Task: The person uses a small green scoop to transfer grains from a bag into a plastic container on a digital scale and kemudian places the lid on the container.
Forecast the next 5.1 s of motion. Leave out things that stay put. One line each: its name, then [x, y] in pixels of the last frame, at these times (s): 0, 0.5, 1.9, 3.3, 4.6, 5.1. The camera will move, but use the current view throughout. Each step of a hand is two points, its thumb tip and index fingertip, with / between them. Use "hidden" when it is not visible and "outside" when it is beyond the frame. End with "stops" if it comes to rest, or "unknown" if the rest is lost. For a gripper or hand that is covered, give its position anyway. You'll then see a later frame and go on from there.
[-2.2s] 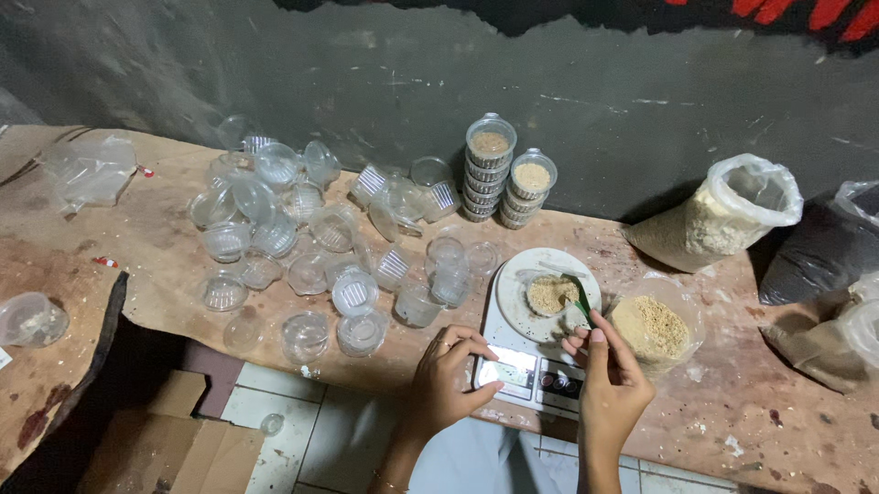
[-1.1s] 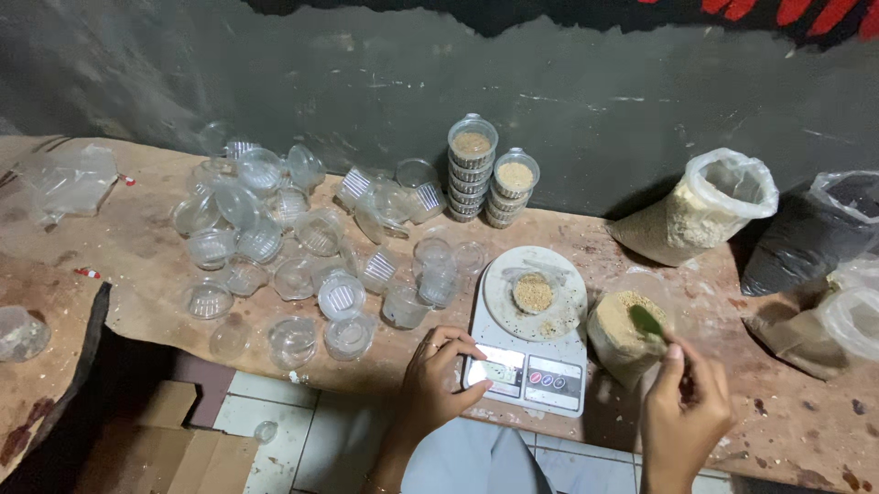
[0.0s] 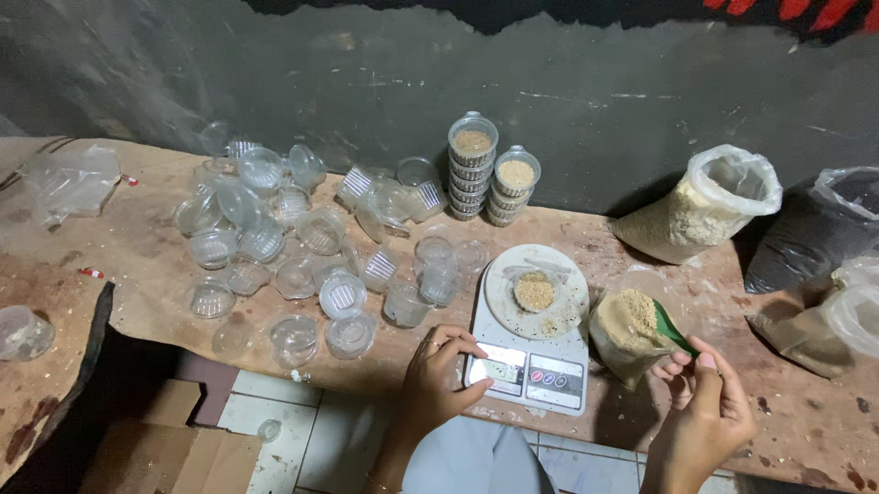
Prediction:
small green scoop: [669, 329] [667, 327] [560, 291] [644, 332] [594, 312] [555, 300]
right hand: [704, 356]/[694, 340] [709, 366]/[701, 347] [581, 327]/[580, 306] [686, 358]/[674, 337] [639, 355]/[629, 335] [584, 329]/[579, 311]

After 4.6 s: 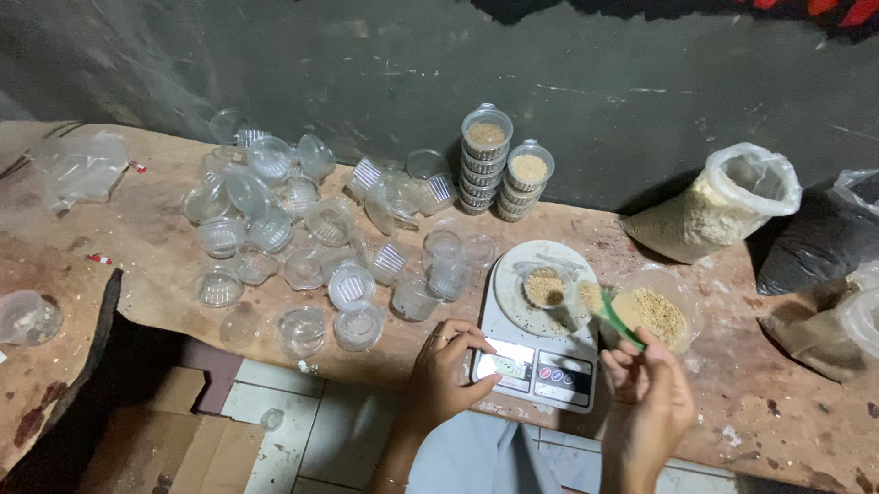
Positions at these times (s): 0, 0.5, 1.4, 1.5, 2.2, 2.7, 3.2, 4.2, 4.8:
small green scoop: [607, 310] [568, 296] [575, 292] [576, 293] [572, 285] [673, 314] [653, 330] [660, 324] [569, 295]
right hand: [652, 354]/[641, 333] [597, 327]/[591, 309] [611, 327]/[604, 311] [612, 328]/[605, 311] [588, 327]/[589, 304] [722, 357]/[711, 335] [686, 346]/[669, 332] [708, 366]/[695, 343] [596, 322]/[588, 304]

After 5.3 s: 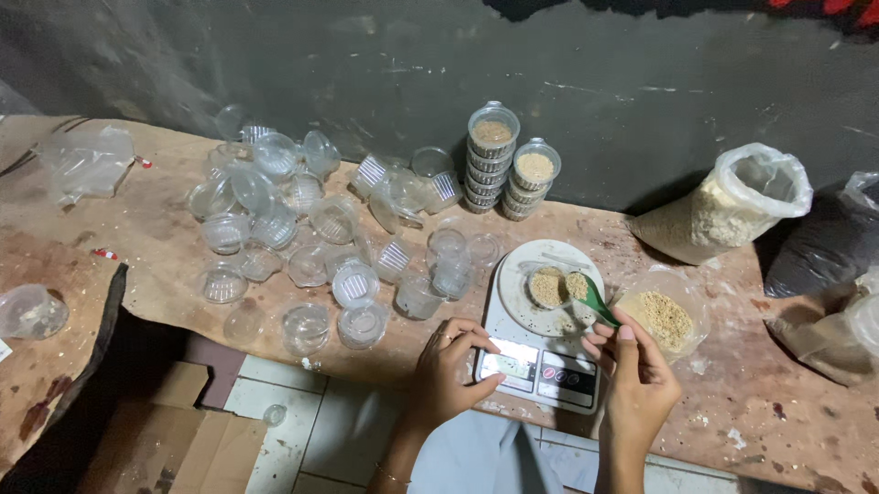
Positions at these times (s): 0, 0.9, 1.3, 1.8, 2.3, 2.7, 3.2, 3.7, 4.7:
small green scoop: [592, 295] [633, 307] [672, 329] stops
clear plastic container with hinged lid: [548, 288] [548, 288] [548, 288] [555, 290] [557, 305] [565, 359] [564, 375] [555, 361] [546, 153]
left hand: [500, 376]/[492, 354] [500, 378]/[492, 354] [501, 365]/[494, 347] [565, 316]/[526, 243] [569, 341]/[526, 255] [567, 395]/[558, 336] [554, 370]/[557, 345] [541, 360]/[536, 340] [429, 361]/[444, 354]
right hand: [627, 329]/[619, 312] [674, 349]/[667, 332] [702, 357]/[747, 326] [683, 390]/[692, 366] [635, 378]/[621, 361] [586, 360]/[579, 342] [579, 369]/[577, 346] [557, 385]/[580, 332] [539, 169]/[555, 146]

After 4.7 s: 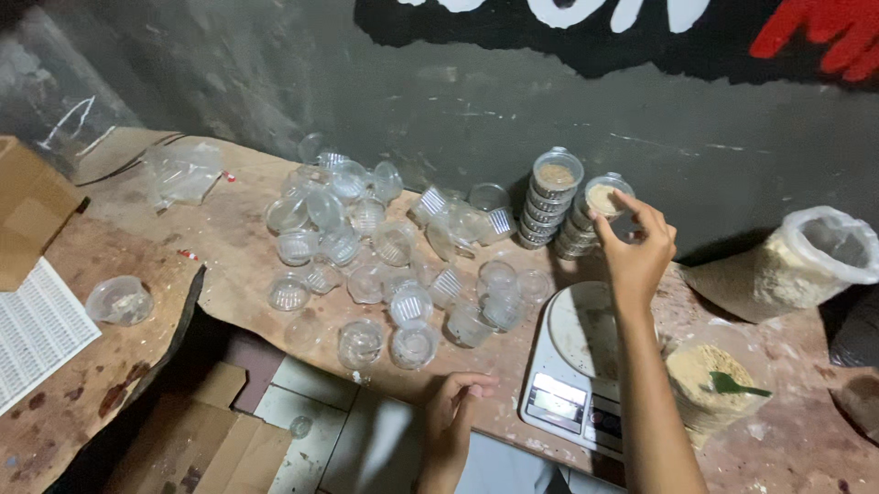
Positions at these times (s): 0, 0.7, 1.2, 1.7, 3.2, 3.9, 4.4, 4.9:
clear plastic container with hinged lid: [500, 305] [500, 305] [500, 305] [499, 293] [522, 319] [532, 349] [517, 318] [572, 351]
clear plastic container with hinged lid: [497, 274] [497, 274] [497, 274] [484, 263] [489, 288] [500, 306] [497, 296] [498, 296]
left hand: [475, 388]/[489, 383] [481, 386]/[492, 380] [504, 315]/[516, 292] [509, 313]/[508, 306] [521, 336]/[526, 341] [494, 308]/[496, 312] [493, 310]/[492, 312] [525, 341]/[528, 332]
right hand: [597, 213]/[614, 193] [613, 332]/[622, 326] [677, 454]/[695, 441] [676, 452]/[692, 439] [518, 342]/[535, 306] [517, 362]/[537, 321] [499, 330]/[537, 305] [548, 347]/[589, 303]

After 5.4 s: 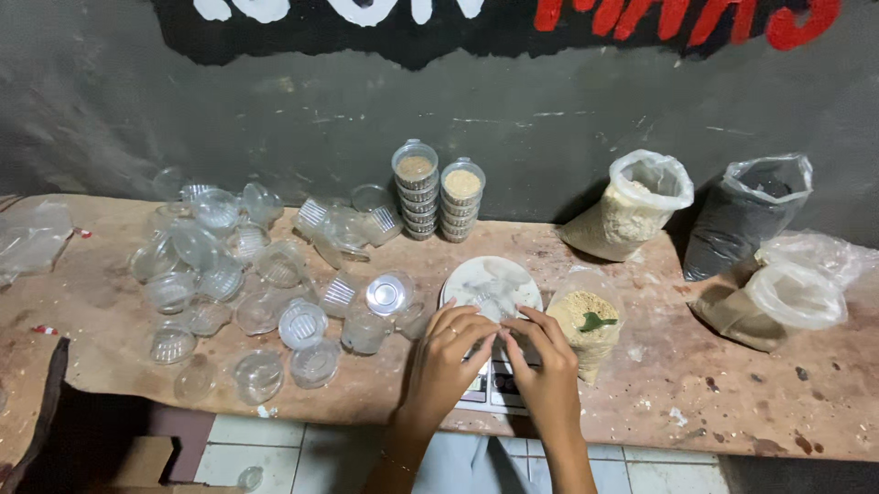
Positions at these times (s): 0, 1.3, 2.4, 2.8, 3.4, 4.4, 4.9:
left hand: [489, 334]/[495, 331] [465, 327]/[480, 314] [454, 305]/[460, 276] [466, 298]/[467, 243] [460, 300]/[464, 246] [456, 414]/[473, 387] [456, 424]/[474, 394]
right hand: [507, 335]/[504, 324] [511, 338]/[508, 320] [514, 334]/[502, 314] [511, 331]/[501, 313] [511, 333]/[506, 310] [535, 414]/[537, 398] [557, 393]/[562, 386]

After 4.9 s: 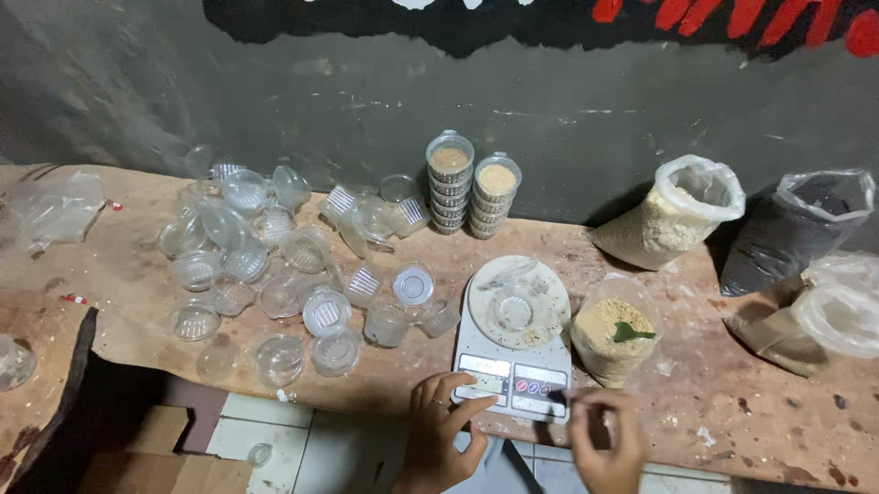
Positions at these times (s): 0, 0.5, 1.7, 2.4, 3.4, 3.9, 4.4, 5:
small green scoop: [629, 332] [643, 322] [658, 334] [577, 320] [625, 312] [625, 337] [649, 335] [654, 330]
left hand: [473, 428]/[494, 400] [590, 414]/[581, 347] [476, 376]/[492, 344] [463, 360]/[479, 326] [485, 367]/[508, 337] [594, 404]/[581, 331] [586, 398]/[584, 327] [504, 402]/[522, 352]
right hand: [580, 405]/[586, 398] [657, 333]/[651, 320] [697, 356]/[682, 337] [612, 341]/[598, 329] [647, 355]/[635, 342] [648, 343]/[630, 334] [691, 357]/[676, 342] [693, 359]/[682, 336]

